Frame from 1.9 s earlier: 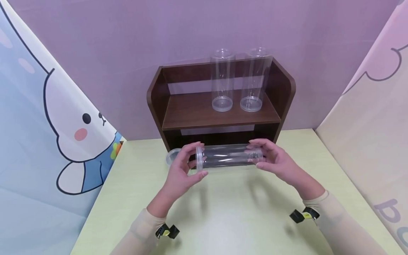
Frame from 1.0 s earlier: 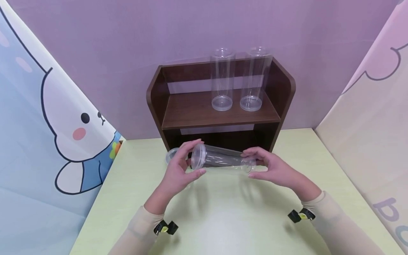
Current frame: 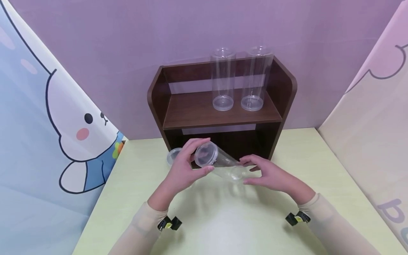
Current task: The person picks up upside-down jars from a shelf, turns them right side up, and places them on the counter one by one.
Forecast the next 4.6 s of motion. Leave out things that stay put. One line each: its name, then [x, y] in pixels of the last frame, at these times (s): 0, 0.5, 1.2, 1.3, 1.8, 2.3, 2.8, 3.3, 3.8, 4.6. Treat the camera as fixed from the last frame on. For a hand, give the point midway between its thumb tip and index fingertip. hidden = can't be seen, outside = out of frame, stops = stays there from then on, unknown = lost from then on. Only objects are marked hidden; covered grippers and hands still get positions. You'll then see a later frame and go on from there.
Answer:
clear plastic jar with lid: [221, 164] [216, 171] [208, 163] [207, 163] [206, 164] stops
right hand: [240, 172] [243, 173] [244, 174] [244, 175] [245, 175] [245, 176] [244, 176] [245, 177] [245, 177] [253, 163]

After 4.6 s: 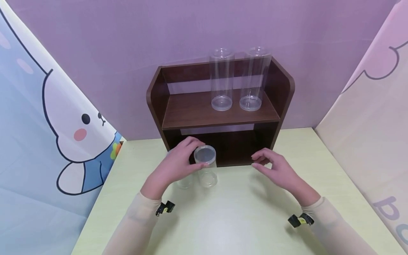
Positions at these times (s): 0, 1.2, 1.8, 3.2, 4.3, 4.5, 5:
left hand: [205, 157] [201, 156] [202, 152] [215, 86] [220, 88] stops
right hand: [252, 163] [278, 128] stops

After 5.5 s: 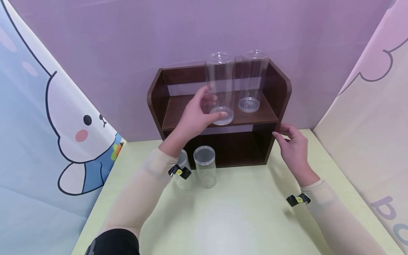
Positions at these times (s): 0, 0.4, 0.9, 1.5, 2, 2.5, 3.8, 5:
clear plastic jar with lid: [221, 89] [220, 100] [223, 118] [225, 133] [228, 142] [229, 147] [237, 170] [234, 168]
left hand: [219, 100] [220, 112] [223, 129] [225, 145] [228, 154] [229, 158] [234, 181] [224, 175]
right hand: [274, 130] [274, 130] [274, 130] [274, 130] [274, 130] [277, 130] [238, 151] [249, 151]

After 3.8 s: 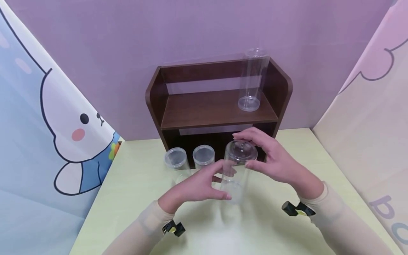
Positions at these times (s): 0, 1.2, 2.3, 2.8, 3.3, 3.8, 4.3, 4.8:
clear plastic jar with lid: [237, 171] [234, 168] [224, 154] [224, 152] [224, 151] [223, 151] stops
left hand: [233, 181] [224, 175] [202, 155] [198, 149] [195, 148] [196, 146] [203, 141] [210, 140]
right hand: [238, 151] [249, 151] [252, 151] [251, 152] [251, 153] [247, 156] [241, 164] [239, 166]

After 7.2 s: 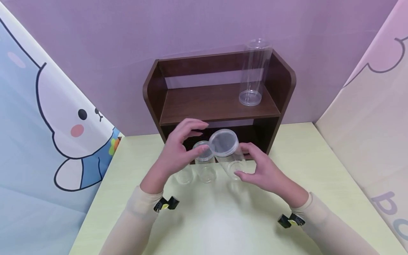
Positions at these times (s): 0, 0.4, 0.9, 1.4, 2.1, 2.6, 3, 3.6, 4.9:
left hand: [207, 137] [180, 130] [151, 118] [153, 113] stops

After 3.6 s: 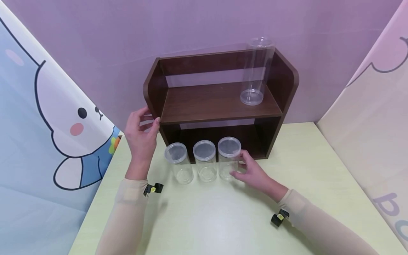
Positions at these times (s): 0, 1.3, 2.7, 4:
right hand: [231, 165] [231, 166] [268, 101] unknown

